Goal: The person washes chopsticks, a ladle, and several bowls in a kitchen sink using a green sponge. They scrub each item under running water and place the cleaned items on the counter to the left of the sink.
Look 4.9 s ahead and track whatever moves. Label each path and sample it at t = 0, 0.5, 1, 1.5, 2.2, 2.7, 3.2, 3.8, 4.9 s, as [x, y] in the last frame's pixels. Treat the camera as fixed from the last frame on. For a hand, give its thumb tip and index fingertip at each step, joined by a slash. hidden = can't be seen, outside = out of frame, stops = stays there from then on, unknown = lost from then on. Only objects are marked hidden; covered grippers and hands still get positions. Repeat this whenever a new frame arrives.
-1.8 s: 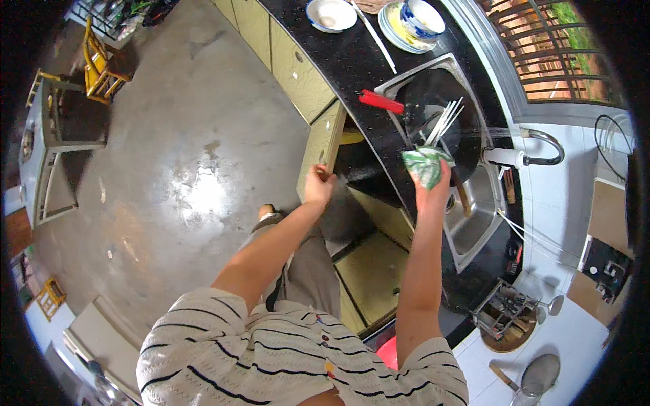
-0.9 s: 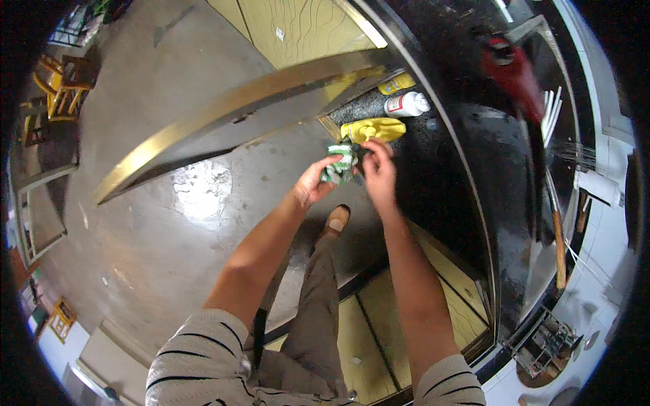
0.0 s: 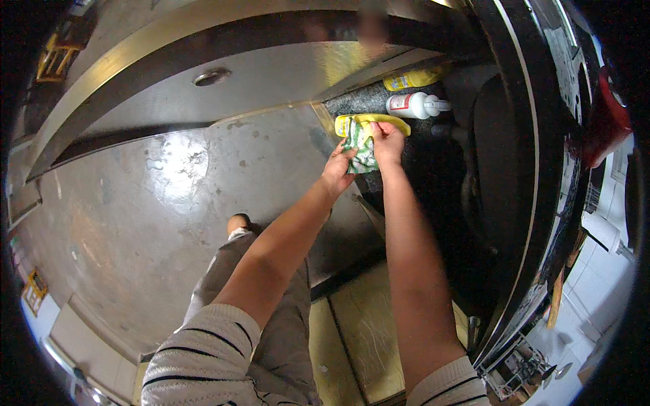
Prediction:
green and white dishcloth: [360, 147] [321, 171] [104, 341] outside [550, 184] [537, 156] [553, 164] [544, 156] [564, 169]
bunch of white chopsticks: [572, 169] [572, 169] [572, 169] [572, 169] [572, 169] [570, 150] [571, 174] [565, 153] [616, 227]
yellow-green cabinet door: [223, 86] [223, 86] [134, 101] hidden hidden hidden hidden hidden hidden
left hand: [357, 147]/[356, 136] [319, 170]/[321, 156] [55, 302]/[81, 286] unknown
right hand: [370, 123]/[372, 124] [384, 103]/[386, 103] [126, 108]/[143, 43] [515, 384]/[443, 337] [556, 177]/[545, 172] [533, 178]/[540, 165] [557, 179]/[553, 170] [537, 179]/[541, 167] [568, 161]/[562, 154]

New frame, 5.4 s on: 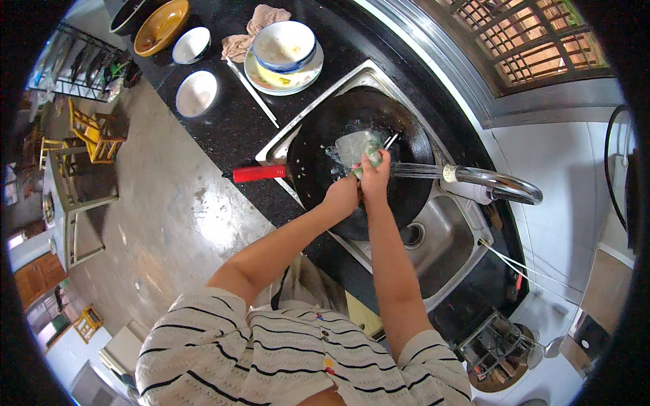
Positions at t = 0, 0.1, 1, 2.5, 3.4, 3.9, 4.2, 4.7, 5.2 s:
green and white dishcloth: [370, 159] [379, 151] [372, 167] [371, 150] [383, 149] [387, 153] [367, 165] [385, 151] [413, 147]
bunch of white chopsticks: [370, 165] [365, 172] [352, 187] [360, 166] [354, 164] [363, 167] [367, 159] [368, 168] [368, 189]
left hand: [358, 190]/[353, 184] [358, 190]/[351, 185] [252, 106]/[261, 93] [360, 147]/[366, 151] [355, 182]/[350, 172] [365, 187]/[360, 182] [365, 181]/[368, 174] [371, 177]/[364, 188] [364, 199]/[357, 210]
right hand: [362, 152]/[373, 146] [372, 146]/[383, 142] [361, 164]/[373, 164] [356, 161]/[369, 154] [384, 171]/[384, 153] [382, 168]/[387, 159] [362, 166]/[373, 159] [379, 143]/[382, 144] [400, 141]/[405, 142]

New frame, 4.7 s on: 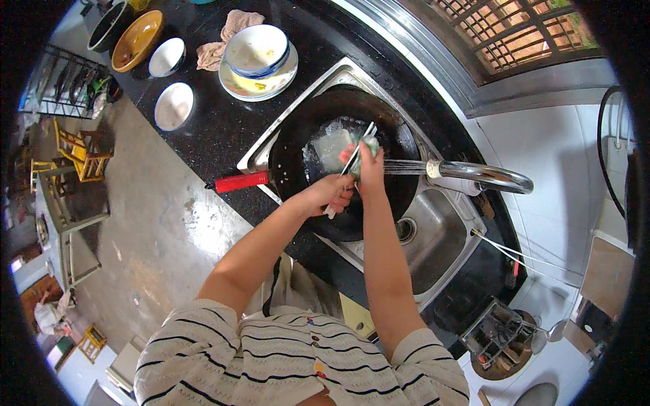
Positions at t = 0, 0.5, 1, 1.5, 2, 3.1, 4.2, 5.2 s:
green and white dishcloth: [368, 148] [397, 141] [373, 161] [355, 155] [361, 161] [372, 141] [355, 175] [356, 188]
bunch of white chopsticks: [350, 167] [352, 189] [341, 178] [345, 181] [341, 154] [349, 179] [351, 137] [388, 168]
left hand: [355, 176]/[349, 188] [350, 200]/[343, 211] [345, 180]/[355, 186] [342, 161]/[364, 174] [328, 186]/[325, 171] [350, 189]/[343, 190] [338, 174]/[335, 169] [382, 148]/[387, 136]
right hand: [361, 141]/[364, 141] [383, 136]/[388, 137] [369, 172]/[375, 162] [351, 159]/[355, 156] [361, 173]/[366, 161] [364, 138]/[368, 135] [341, 184]/[351, 174] [402, 164]/[388, 152]

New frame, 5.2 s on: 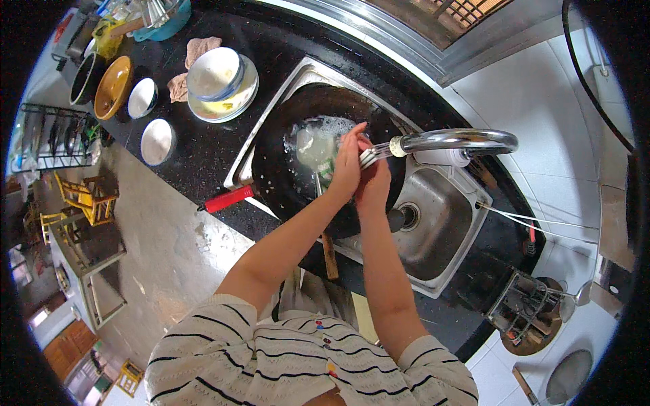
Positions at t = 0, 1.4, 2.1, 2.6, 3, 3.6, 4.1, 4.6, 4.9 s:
bunch of white chopsticks: [367, 157] [369, 149] [351, 177] [350, 186] [348, 190] [393, 144] [396, 133] [362, 158] [364, 152]
left hand: [355, 139]/[360, 125] [366, 149]/[376, 154] [359, 165]/[365, 172] [362, 182]/[365, 190] [361, 190]/[372, 188] [368, 164]/[377, 171] [384, 158]/[393, 160] [375, 160]/[384, 159] [366, 170]/[374, 169]
right hand: [380, 150]/[364, 142] [373, 104]/[365, 112] [350, 135]/[339, 137] [364, 133]/[355, 132] [363, 141]/[359, 126] [419, 103]/[406, 101] [410, 88]/[397, 88] [374, 105]/[363, 107] [371, 107]/[359, 107]

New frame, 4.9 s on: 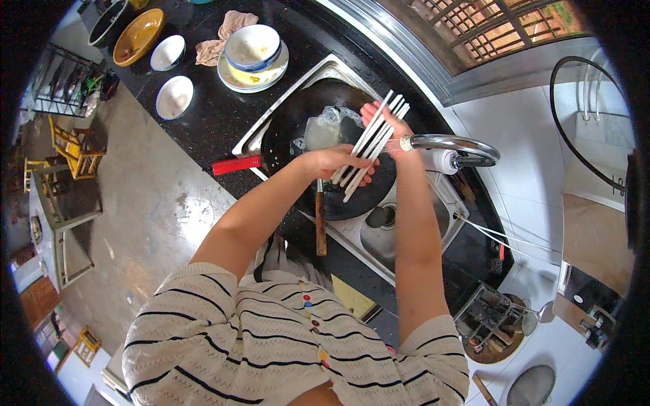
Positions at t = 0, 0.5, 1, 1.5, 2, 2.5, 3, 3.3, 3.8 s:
bunch of white chopsticks: [370, 146] [367, 151] [367, 156] [388, 144] [368, 151] [358, 161] [356, 168] [363, 155] [378, 143]
left hand: [370, 161]/[375, 163] [365, 169]/[368, 172] [364, 167]/[355, 178] [342, 139]/[361, 156] [361, 167]/[360, 179] [346, 185]/[339, 177] [356, 180]/[355, 190] [360, 155]/[365, 167] [374, 151]/[374, 161]
right hand: [383, 110]/[371, 108] [380, 122]/[365, 120] [393, 110]/[377, 110] [403, 117]/[397, 136] [374, 125]/[375, 142] [381, 125]/[370, 133] [387, 122]/[378, 124] [370, 121]/[366, 127] [385, 112]/[382, 129]

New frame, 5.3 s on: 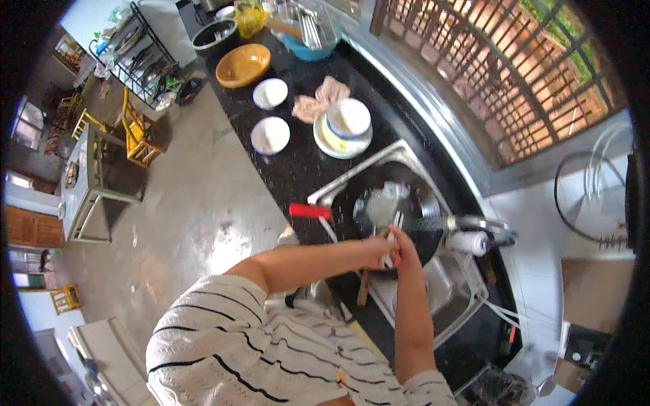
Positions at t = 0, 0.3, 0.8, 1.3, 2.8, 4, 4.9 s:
green and white dishcloth: [391, 228] [391, 228] [391, 228] [391, 228] [391, 212] [412, 208] [406, 226]
bunch of white chopsticks: [391, 241] [350, 102] [308, 23] [317, 29] hidden hidden hidden
left hand: [403, 251]/[403, 253] [367, 136]/[371, 133] [334, 41]/[335, 48] [354, 54]/[353, 42] [373, 256]/[369, 266] [378, 251]/[376, 264] [349, 253]/[346, 244]
right hand: [395, 223]/[388, 233] [364, 108]/[362, 112] [346, 68]/[353, 66] [390, 251]/[399, 254] [386, 213]/[399, 205] [408, 204]/[417, 207] [403, 223]/[406, 216]

